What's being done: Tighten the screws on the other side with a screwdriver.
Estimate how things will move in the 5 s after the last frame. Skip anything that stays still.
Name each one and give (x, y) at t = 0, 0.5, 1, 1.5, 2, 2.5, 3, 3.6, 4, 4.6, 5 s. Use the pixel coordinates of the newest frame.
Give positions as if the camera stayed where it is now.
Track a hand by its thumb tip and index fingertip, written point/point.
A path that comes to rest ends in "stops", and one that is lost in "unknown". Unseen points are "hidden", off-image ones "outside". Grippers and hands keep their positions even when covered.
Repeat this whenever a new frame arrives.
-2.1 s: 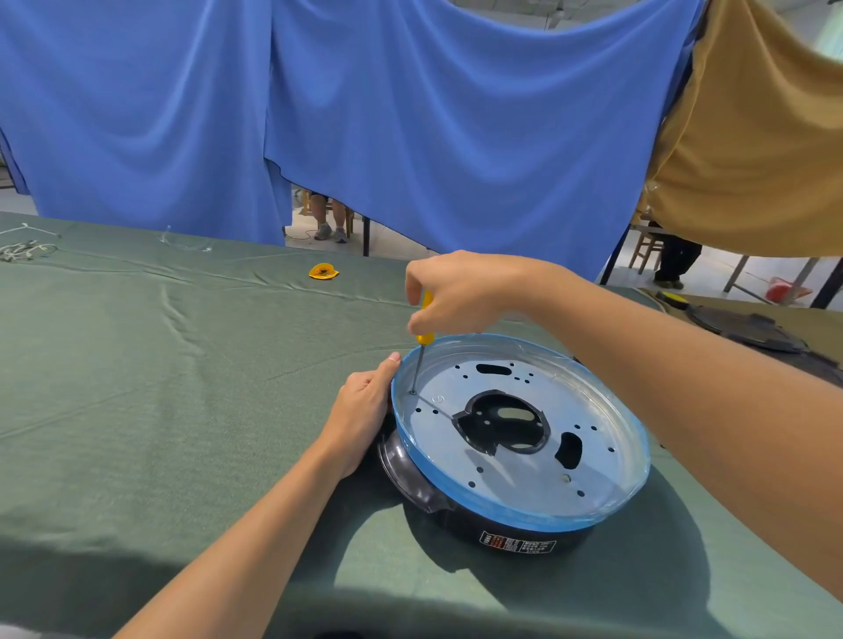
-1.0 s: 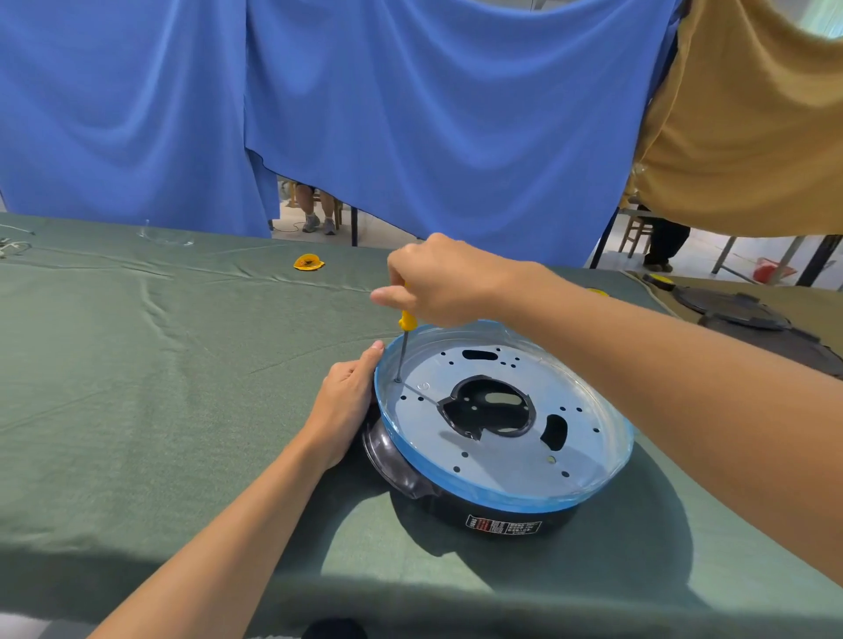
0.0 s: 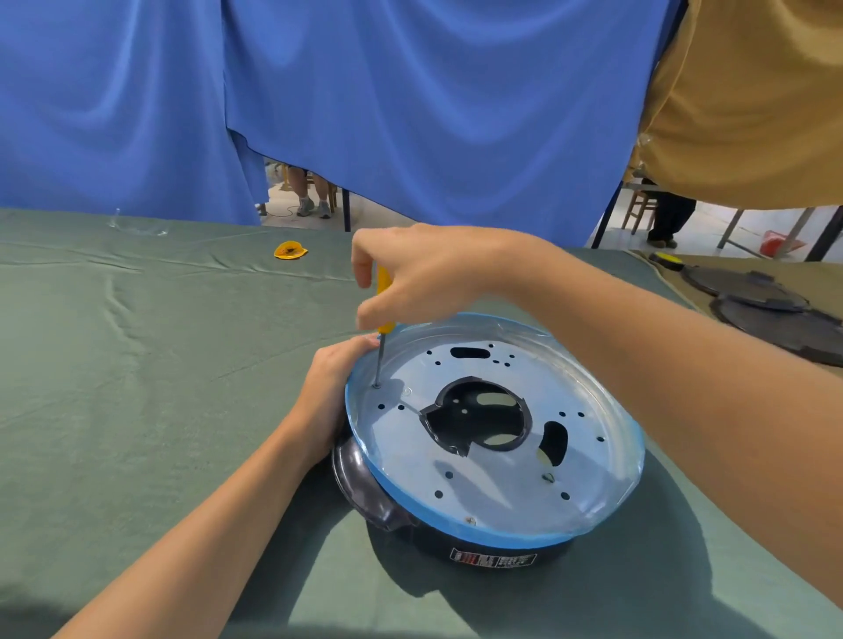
yellow-handled screwdriver: (385, 324) (379, 320) (386, 316) (387, 316) (383, 318) (382, 320) (382, 322) (381, 323) (386, 320) (384, 325) (382, 349)
right hand: (358, 312)/(367, 289) (360, 305)/(367, 290) (379, 294)/(367, 281) (347, 287)/(369, 267) (371, 294)/(351, 268) (341, 298)/(371, 270) (368, 304)/(346, 288) (358, 306)/(361, 290) (369, 305)/(366, 291) (342, 302)/(365, 283) (337, 305)/(359, 278)

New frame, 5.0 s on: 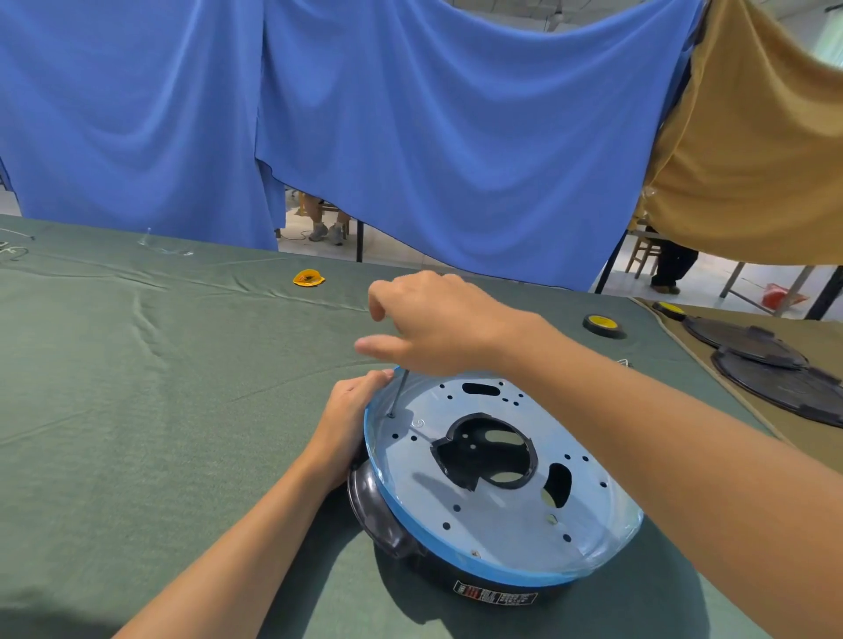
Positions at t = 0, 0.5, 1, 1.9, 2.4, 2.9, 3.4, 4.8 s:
yellow-handled screwdriver: (400, 383) (411, 368) (411, 379) (413, 373) (430, 362) (529, 384) (555, 389) hidden
round blue and black cooker base: (497, 474) (494, 474) (495, 469) (492, 467) (493, 468) (488, 470) (487, 467) (477, 458)
left hand: (398, 370)/(413, 396) (396, 371)/(409, 400) (393, 387)/(394, 413) (380, 412)/(383, 412) (383, 409)/(386, 401) (391, 403)/(391, 397) (381, 394)/(392, 397) (413, 396)/(398, 403)
right hand: (363, 340)/(383, 315) (383, 350)/(413, 336) (410, 352)/(427, 345) (395, 319)/(405, 325) (436, 316)/(421, 317) (517, 350)/(526, 348) (529, 364)/(535, 354) (605, 452)/(579, 433)

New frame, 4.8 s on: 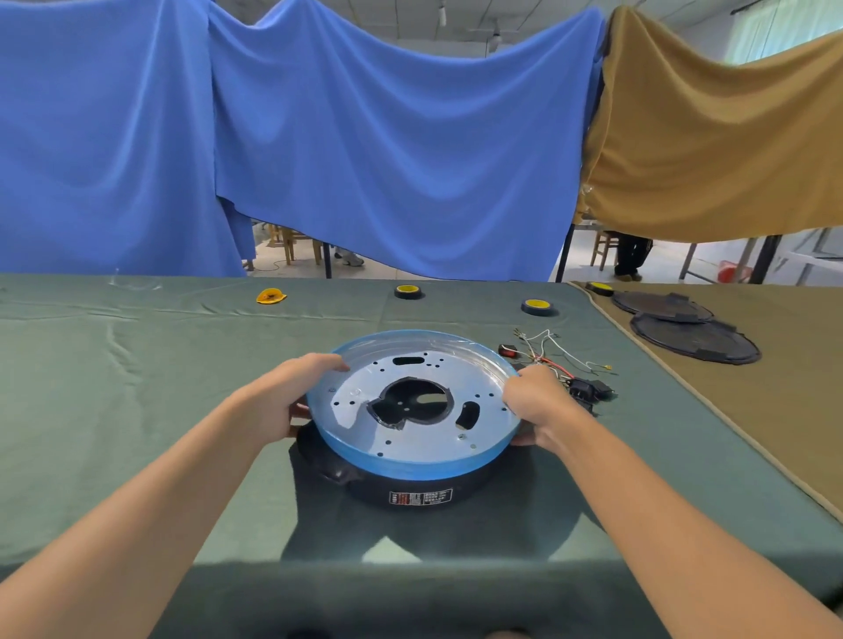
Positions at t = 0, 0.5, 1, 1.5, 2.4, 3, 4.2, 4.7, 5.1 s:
round blue and black cooker base: (411, 418) (413, 390) (388, 346) (376, 290) (437, 395) (440, 400) (444, 400) (432, 406) (409, 405)
small metal nut: hidden hidden (339, 424) (339, 424) (339, 424) hidden (338, 406) hidden hidden
left hand: (350, 371)/(343, 382) (336, 355)/(342, 355) (327, 315)/(330, 288) (378, 316)/(356, 249) (451, 458)/(476, 418) (419, 417)/(429, 378) (347, 407)/(348, 405) (333, 401)/(339, 404) (343, 339)/(345, 337)
right hand: (513, 398)/(496, 388) (495, 392)/(490, 385) (361, 285)/(344, 329) (435, 254)/(353, 291) (500, 372)/(499, 382) (498, 374)/(516, 369) (520, 360)/(488, 349) (505, 370)/(486, 354) (484, 376)/(474, 349)

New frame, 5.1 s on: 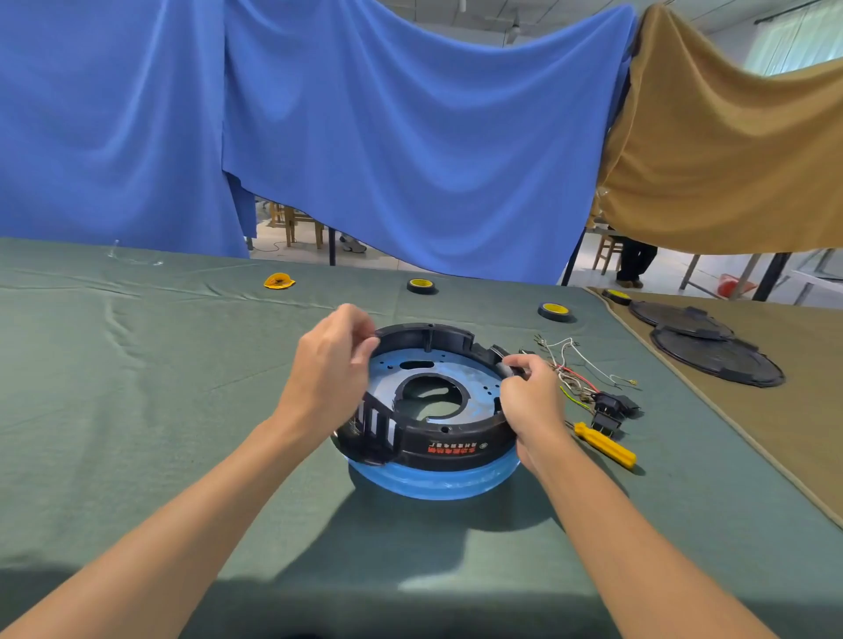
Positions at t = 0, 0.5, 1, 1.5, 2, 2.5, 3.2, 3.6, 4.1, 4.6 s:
round blue and black cooker base: (429, 410) (402, 400) stops
left hand: (369, 337)/(372, 336) (401, 364)/(405, 362) (405, 397)/(406, 384) (407, 410)/(416, 407) (421, 414)/(415, 410) (424, 415)/(411, 412) (403, 488)/(395, 419) (410, 488)/(393, 420) (410, 480)/(395, 414) (401, 462)/(396, 393)
right hand: (511, 385)/(501, 356) (485, 385)/(469, 354) (482, 389)/(460, 366) (482, 388)/(460, 366) (481, 385)/(461, 365) (481, 386)/(461, 365) (486, 380)/(485, 371) (484, 419)/(482, 416) (398, 378)/(417, 408) (369, 362)/(392, 407)

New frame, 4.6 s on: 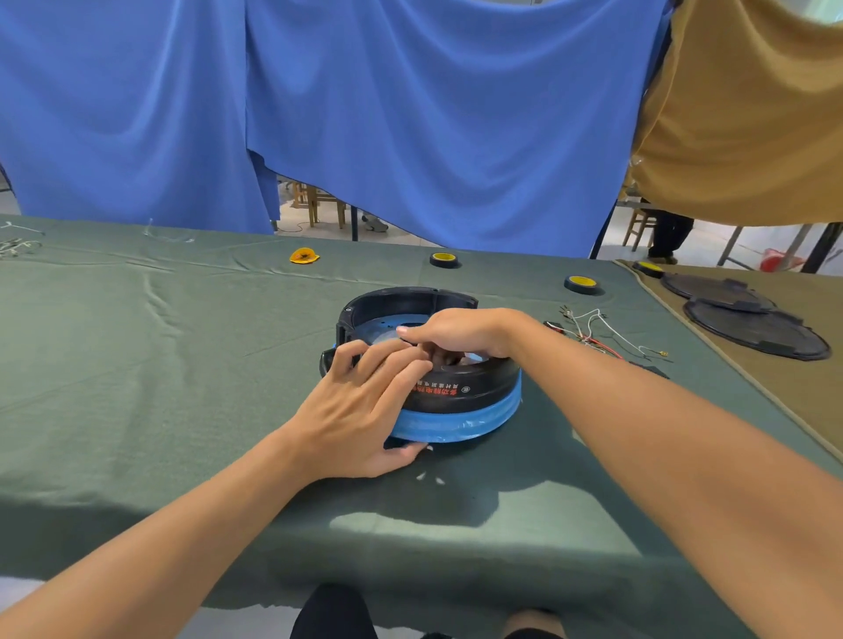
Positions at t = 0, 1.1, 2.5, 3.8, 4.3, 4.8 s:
round blue and black cooker base: (424, 365) (438, 325) (436, 360) stops
long metal screw: hidden (426, 441) (426, 297) (356, 322) (356, 326) (356, 330)
left hand: (426, 423)/(421, 356) (396, 349)/(401, 297) (370, 344)/(363, 362) (355, 306)/(374, 357) (351, 305)/(376, 356) (351, 310)/(374, 364)
right hand: (394, 329)/(417, 373) (538, 263)/(541, 291) (437, 295)/(436, 303) (360, 309)/(352, 315) (364, 316)/(356, 330) (362, 322)/(357, 330)

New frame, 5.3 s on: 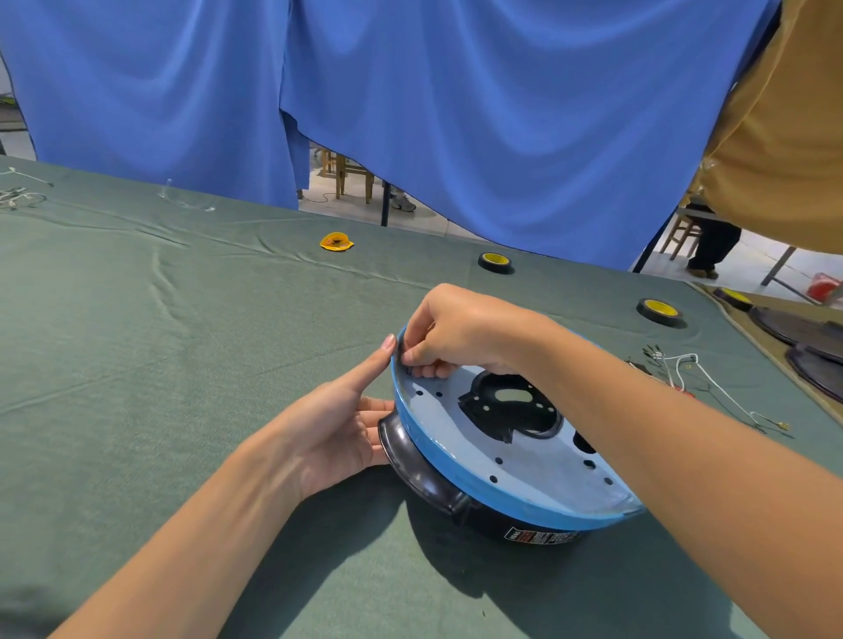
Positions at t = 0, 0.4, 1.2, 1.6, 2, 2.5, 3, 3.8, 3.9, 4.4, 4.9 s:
round blue and black cooker base: (516, 424) (516, 423) (519, 422) (516, 422) (513, 422) (512, 424) (526, 423) (565, 428) (568, 427) (584, 443) (596, 431)
left hand: (407, 345)/(433, 407) (405, 345)/(427, 408) (405, 343)/(428, 410) (403, 343)/(430, 407) (402, 341)/(421, 407) (399, 341)/(425, 403) (403, 374)/(421, 399) (474, 413)/(472, 459) (476, 413)/(478, 459) (500, 436)/(515, 459) (507, 466)/(529, 459)
right hand: (402, 355)/(405, 365) (406, 361)/(406, 364) (410, 361)/(399, 360) (404, 355)/(407, 363) (404, 356)/(412, 362) (402, 361)/(399, 370) (379, 402)/(435, 393) (502, 447)/(461, 414) (471, 431)/(474, 407) (516, 425)/(521, 449) (537, 405)/(522, 410)

